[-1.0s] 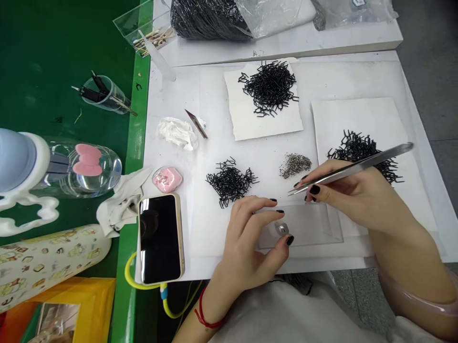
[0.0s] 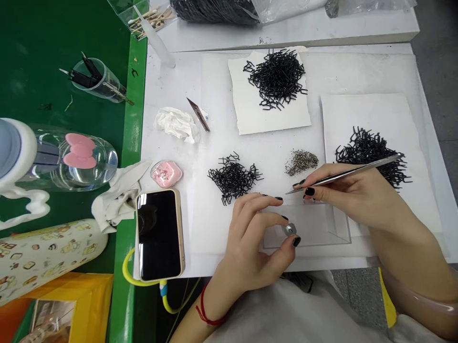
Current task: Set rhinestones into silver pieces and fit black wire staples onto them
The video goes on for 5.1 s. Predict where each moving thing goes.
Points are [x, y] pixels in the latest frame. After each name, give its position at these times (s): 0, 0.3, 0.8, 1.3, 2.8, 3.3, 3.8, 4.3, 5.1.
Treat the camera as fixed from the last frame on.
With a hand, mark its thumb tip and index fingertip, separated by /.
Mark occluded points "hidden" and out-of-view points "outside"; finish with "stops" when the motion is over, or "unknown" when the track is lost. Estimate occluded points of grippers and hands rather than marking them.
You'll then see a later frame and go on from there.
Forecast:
metal tweezers: [343, 174] [345, 174] [341, 176] [357, 173] [368, 222] [369, 223] [370, 222] [371, 164] [368, 170]
right hand: [304, 188]/[300, 188] [307, 188]/[303, 189] [305, 190]/[301, 192] [313, 186]/[311, 186] [340, 224]/[335, 246] [347, 228]/[340, 252] [329, 226]/[332, 243] [327, 171]/[332, 167] [314, 178]/[321, 176]

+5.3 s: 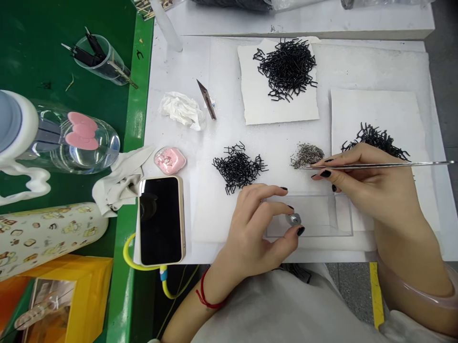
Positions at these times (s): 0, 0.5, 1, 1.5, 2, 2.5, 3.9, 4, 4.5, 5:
metal tweezers: [376, 165] [378, 212] [377, 220] [375, 221] [375, 220] [373, 220] [373, 222] [374, 222] [374, 211] [373, 212]
right hand: [322, 171]/[329, 169] [336, 226]/[352, 225] [330, 231]/[345, 234] [331, 230]/[347, 235] [335, 232]/[344, 237] [330, 232]/[346, 237] [329, 234]/[341, 237] [333, 230]/[344, 232] [330, 219]/[342, 225] [335, 221]/[345, 228]

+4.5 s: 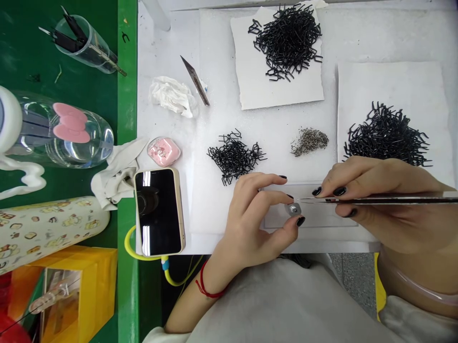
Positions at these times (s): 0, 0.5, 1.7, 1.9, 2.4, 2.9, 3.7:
metal tweezers: [383, 200] [381, 201] [379, 208] [380, 207] [426, 166] [278, 108] [260, 115]
left hand: [296, 214]/[294, 206] [296, 214]/[294, 206] [297, 213]/[293, 205] [297, 214]/[292, 206] [298, 215]/[293, 204] [223, 220]/[227, 212] [243, 177]/[241, 176]
right hand: [332, 209]/[345, 216] [337, 211]/[349, 219] [342, 221]/[344, 230] [336, 217]/[341, 220] [372, 179]/[404, 164] [267, 86]/[274, 92] [451, 234]/[405, 193]

